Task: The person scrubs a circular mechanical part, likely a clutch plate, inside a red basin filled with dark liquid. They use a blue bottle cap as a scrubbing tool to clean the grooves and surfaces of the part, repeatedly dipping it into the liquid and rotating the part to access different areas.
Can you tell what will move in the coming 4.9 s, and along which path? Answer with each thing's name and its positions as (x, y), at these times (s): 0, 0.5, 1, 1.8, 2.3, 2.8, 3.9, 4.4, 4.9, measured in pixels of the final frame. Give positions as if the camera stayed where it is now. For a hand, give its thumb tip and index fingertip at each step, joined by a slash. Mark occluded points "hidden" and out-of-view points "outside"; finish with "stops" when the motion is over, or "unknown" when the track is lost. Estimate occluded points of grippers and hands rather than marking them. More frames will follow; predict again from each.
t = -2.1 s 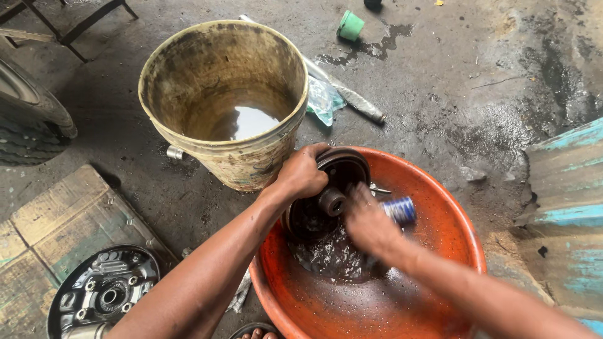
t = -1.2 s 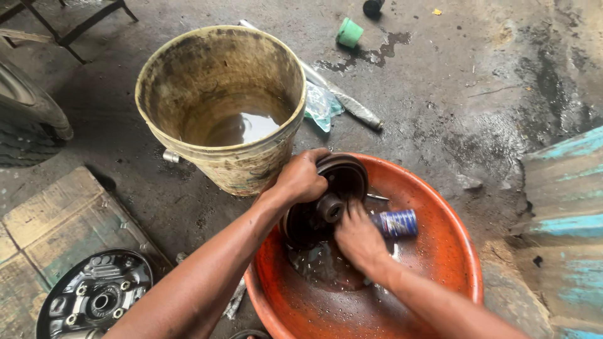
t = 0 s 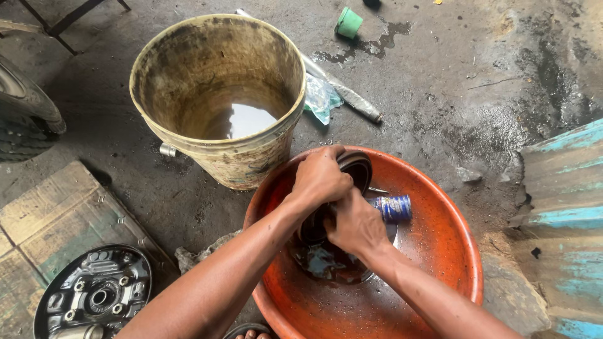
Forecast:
left hand: (341, 179)/(342, 149) (344, 181)/(345, 149) (348, 181)/(348, 156) (343, 169)/(347, 154) (340, 164)/(348, 153) (340, 163)/(347, 148) (353, 154)/(348, 148) (350, 157)/(345, 148) (349, 165)/(346, 155)
right hand: (329, 218)/(341, 200) (329, 212)/(331, 209) (324, 193)/(327, 206) (317, 199)/(320, 210) (361, 248)/(362, 234) (359, 242)/(366, 218) (350, 182)/(347, 175) (341, 187)/(339, 176) (363, 227)/(374, 212)

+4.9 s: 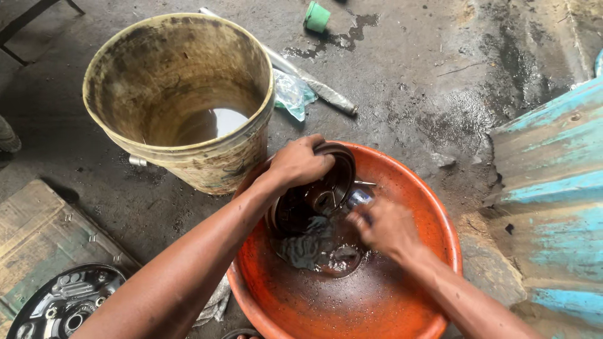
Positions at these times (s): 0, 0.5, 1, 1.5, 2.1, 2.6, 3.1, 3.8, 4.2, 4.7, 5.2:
dark round metal clutch part: (314, 192) (317, 194) (316, 195) (309, 186) (323, 188) (321, 187) (321, 190) (315, 202) (310, 203) stops
small blue bottle: (361, 200) (365, 226) (369, 260) stops
pale green-white scrap: hidden hidden hidden hidden hidden hidden (366, 224) (417, 131) (402, 122) stops
left hand: (327, 161)/(325, 151) (318, 171)/(325, 149) (309, 172)/(320, 144) (308, 155)/(320, 133) (324, 159)/(337, 136) (323, 162)/(332, 139) (327, 160)/(336, 140) (310, 166)/(317, 146) (320, 156)/(322, 155) (311, 129)/(321, 156) (319, 132)/(315, 155)
right hand: (347, 222)/(357, 206) (379, 243)/(380, 231) (334, 254)/(338, 232) (308, 271)/(310, 242) (285, 262)/(291, 229) (323, 268)/(316, 229) (367, 223)/(367, 203) (411, 164)/(409, 152) (362, 227)/(369, 212) (327, 197)/(312, 188) (341, 212)/(308, 194)

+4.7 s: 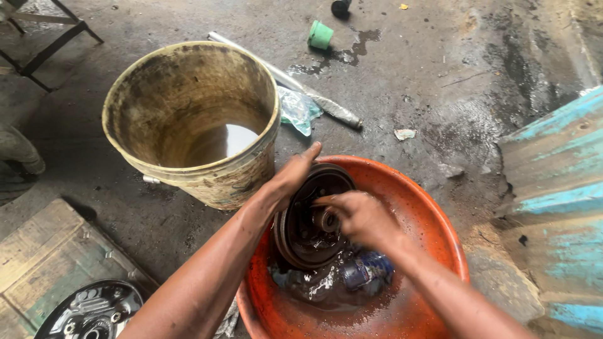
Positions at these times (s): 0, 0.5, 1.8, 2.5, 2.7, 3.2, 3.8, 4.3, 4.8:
dark round metal clutch part: (317, 217) (316, 217) (316, 215) (314, 214) (315, 216) (313, 226) (319, 212) (317, 206) (323, 204)
blue-backed sandpaper piece: (320, 203) hidden (318, 214) (324, 209) (323, 213) (337, 211) (333, 204) (336, 201) (338, 198)
left hand: (316, 144)/(327, 169) (323, 147)/(321, 168) (322, 175)/(330, 166) (320, 175)/(323, 164) (318, 175)/(319, 164) (331, 195)/(312, 173) (319, 183)/(321, 161) (322, 147)/(319, 163) (319, 144)/(315, 175)
right hand: (333, 210)/(318, 201) (348, 224)/(315, 207) (347, 223)/(319, 199) (350, 217)/(324, 200) (348, 223)/(325, 200) (352, 223)/(331, 205) (348, 209)/(337, 201) (357, 215)/(329, 207) (361, 214)/(330, 203)

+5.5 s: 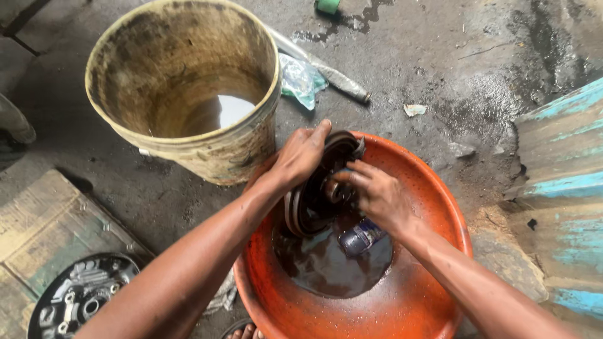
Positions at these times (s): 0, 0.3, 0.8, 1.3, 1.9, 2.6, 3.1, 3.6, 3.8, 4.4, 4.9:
dark round metal clutch part: (322, 186) (321, 189) (321, 191) (319, 188) (323, 195) (327, 193) (327, 196) (320, 196) (319, 202) (316, 216) (324, 192)
blue-backed sandpaper piece: (344, 173) (337, 199) (341, 196) (340, 193) (338, 189) (352, 191) (349, 192) (347, 193) (352, 200) (365, 213) hidden
left hand: (325, 124)/(325, 150) (326, 127)/(325, 149) (329, 126)/(329, 144) (341, 138)/(324, 133) (354, 155)/(337, 147) (344, 164)/(336, 148) (343, 164)/(335, 155) (314, 132)/(323, 155) (318, 143)/(325, 156) (318, 176)/(309, 172) (317, 175)/(325, 144)
right hand: (358, 194)/(332, 187) (361, 200)/(332, 192) (362, 201)/(332, 197) (362, 203)/(333, 192) (359, 197)/(331, 188) (366, 204)/(344, 187) (365, 208)/(339, 189) (361, 210)/(337, 189) (358, 211)/(334, 193) (367, 202)/(356, 201) (369, 228)/(351, 212)

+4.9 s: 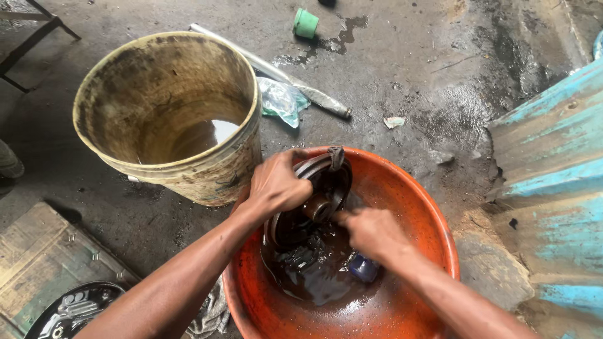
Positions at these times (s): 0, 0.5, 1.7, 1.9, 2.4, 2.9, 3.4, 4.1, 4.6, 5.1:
dark round metal clutch part: (310, 202) (304, 201) (306, 203) (309, 201) (306, 204) (307, 205) (298, 211) (311, 201) (302, 204) (303, 203)
blue-backed sandpaper piece: hidden hidden (330, 206) (341, 201) (320, 215) (331, 208) (343, 196) (333, 202) (325, 207) (322, 208)
left hand: (302, 186)/(308, 155) (298, 145)/(316, 153) (318, 162)/(323, 155) (318, 161)/(317, 161) (318, 162)/(311, 162) (323, 166)/(306, 166) (325, 177)/(303, 169) (304, 181)/(294, 164) (310, 153)/(311, 165) (311, 165)/(304, 158)
right hand: (357, 234)/(340, 220) (348, 210)/(317, 194) (346, 220)/(316, 204) (351, 217)/(317, 201) (347, 221)/(318, 209) (349, 216)/(314, 207) (357, 212)/(340, 193) (358, 239)/(336, 223) (349, 221)/(316, 204) (346, 225)/(316, 205)

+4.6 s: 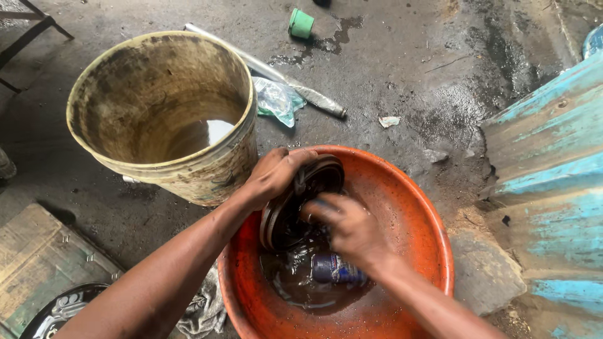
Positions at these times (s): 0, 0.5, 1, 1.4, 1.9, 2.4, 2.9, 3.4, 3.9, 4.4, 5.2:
blue-backed sandpaper piece: (323, 205) (321, 207) (322, 208) (322, 209) (332, 201) (341, 198) (327, 212) (325, 212) (324, 212) (337, 200) (327, 217)
left hand: (308, 152)/(309, 165) (309, 165)/(302, 157) (317, 166)/(301, 161) (318, 163)/(298, 158) (321, 164)/(300, 158) (321, 160)/(299, 156) (320, 161)/(294, 155) (327, 173)/(302, 160) (325, 175)/(309, 170) (329, 177)/(308, 174) (331, 180)/(313, 176)
right hand: (347, 220)/(314, 203) (345, 223)/(314, 204) (347, 219)/(317, 201) (343, 212)/(312, 207) (350, 221)/(321, 204) (350, 215)/(321, 203) (350, 220)/(318, 208) (362, 230)/(337, 214) (337, 222)/(315, 214) (343, 223)/(312, 214) (351, 233)/(322, 215)

